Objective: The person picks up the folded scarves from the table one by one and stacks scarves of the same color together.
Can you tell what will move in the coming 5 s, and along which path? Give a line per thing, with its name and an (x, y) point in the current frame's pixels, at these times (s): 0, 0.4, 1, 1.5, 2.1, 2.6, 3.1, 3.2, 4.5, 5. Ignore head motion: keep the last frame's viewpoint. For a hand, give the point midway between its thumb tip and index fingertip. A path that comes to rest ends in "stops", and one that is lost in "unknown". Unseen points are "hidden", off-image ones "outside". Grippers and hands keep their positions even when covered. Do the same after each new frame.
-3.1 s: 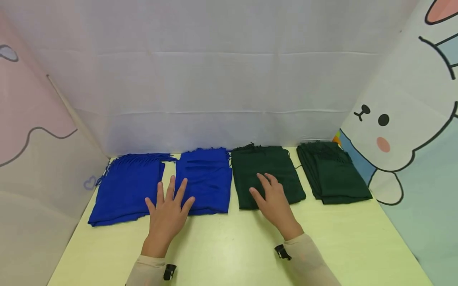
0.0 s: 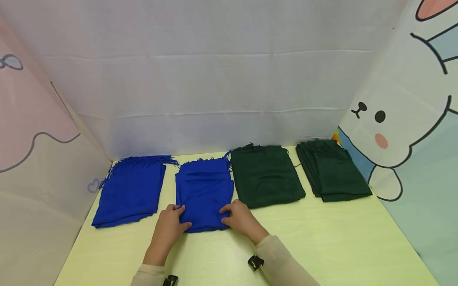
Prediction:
left hand: (186, 215) (185, 219) (184, 219) (148, 206) (99, 207) (96, 207) (94, 204) (94, 204) (105, 206) (107, 210)
right hand: (220, 218) (221, 221) (220, 223) (202, 208) (165, 202) (159, 195) (154, 197) (154, 197) (153, 199) (151, 196)

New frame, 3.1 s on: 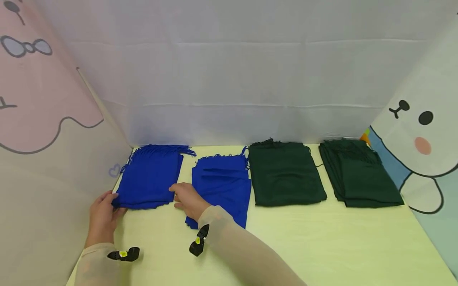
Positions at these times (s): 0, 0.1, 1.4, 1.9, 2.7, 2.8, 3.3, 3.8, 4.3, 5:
folded blue fringed scarf: (150, 177) (150, 177) (151, 173) (153, 176) (155, 178) (154, 178) (159, 177) (157, 177) (154, 177) (162, 174)
left hand: (114, 190) (114, 190) (124, 192) (126, 196) (130, 189) (128, 188) (134, 192) (131, 190) (129, 183) (138, 174)
right hand: (170, 188) (171, 188) (170, 190) (168, 186) (165, 186) (164, 185) (169, 181) (173, 174) (178, 169) (181, 162)

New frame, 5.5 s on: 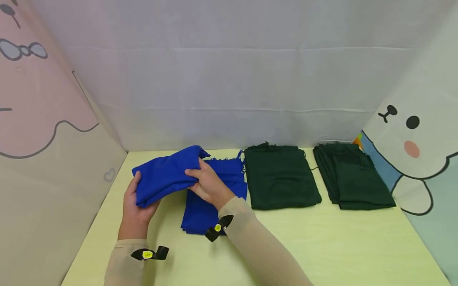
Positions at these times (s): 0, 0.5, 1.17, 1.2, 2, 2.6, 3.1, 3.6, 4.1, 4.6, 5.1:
folded blue fringed scarf: (167, 173) (180, 172) (199, 172) (201, 172) (208, 161) (210, 178) (209, 190) (210, 198) stops
left hand: (142, 171) (156, 169) (176, 168) (176, 168) (183, 157) (184, 170) (183, 184) (185, 202) (185, 207) (189, 209) (188, 199)
right hand: (187, 161) (199, 160) (220, 161) (221, 161) (228, 156) (230, 173) (228, 187) (227, 202) (228, 210) (229, 217) (238, 216)

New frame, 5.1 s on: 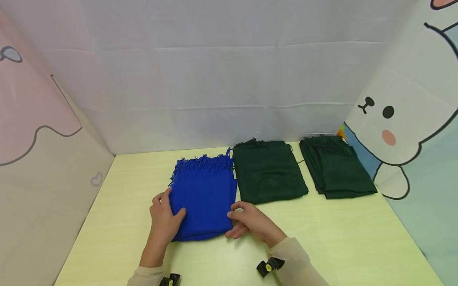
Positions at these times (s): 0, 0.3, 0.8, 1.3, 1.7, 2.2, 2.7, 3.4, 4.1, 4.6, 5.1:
folded dark green fringed scarf: (268, 171) (268, 171) (268, 171) (267, 171) (267, 171) (267, 172) (268, 175) (270, 180) (272, 186) stops
left hand: (177, 198) (210, 189) (239, 188) (240, 187) (244, 186) (248, 187) (247, 192) (248, 197) (250, 203) (252, 202) (256, 188)
right hand: (228, 212) (242, 204) (275, 185) (300, 178) (301, 179) (297, 178) (298, 184) (299, 190) (302, 196) (302, 196) (318, 185)

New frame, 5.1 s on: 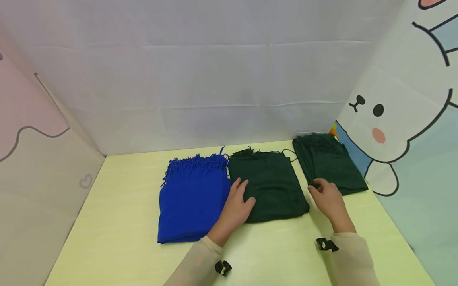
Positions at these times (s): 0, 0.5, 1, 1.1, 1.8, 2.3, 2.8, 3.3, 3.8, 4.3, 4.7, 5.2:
folded dark green fringed scarf: (328, 164) (328, 164) (328, 164) (328, 164) (325, 165) (325, 164) (324, 163) (322, 160) (319, 167) (318, 169) (319, 167) (323, 166)
left hand: (249, 187) (277, 183) (296, 178) (297, 178) (304, 180) (307, 182) (307, 183) (307, 179) (304, 177) (302, 181) (306, 168) (302, 160)
right hand: (311, 183) (341, 177) unknown

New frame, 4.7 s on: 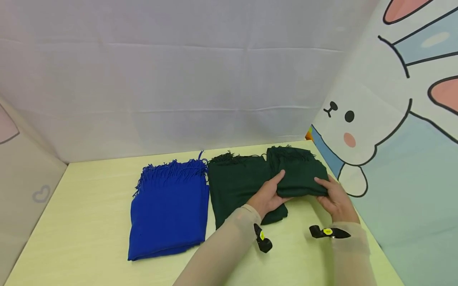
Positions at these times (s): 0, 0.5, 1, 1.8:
folded dark green fringed scarf: (298, 171) (302, 171) (298, 164) (274, 159)
left hand: (286, 172) (282, 164) (278, 154) (256, 151)
right hand: (317, 172) (320, 166) (316, 159) (294, 153)

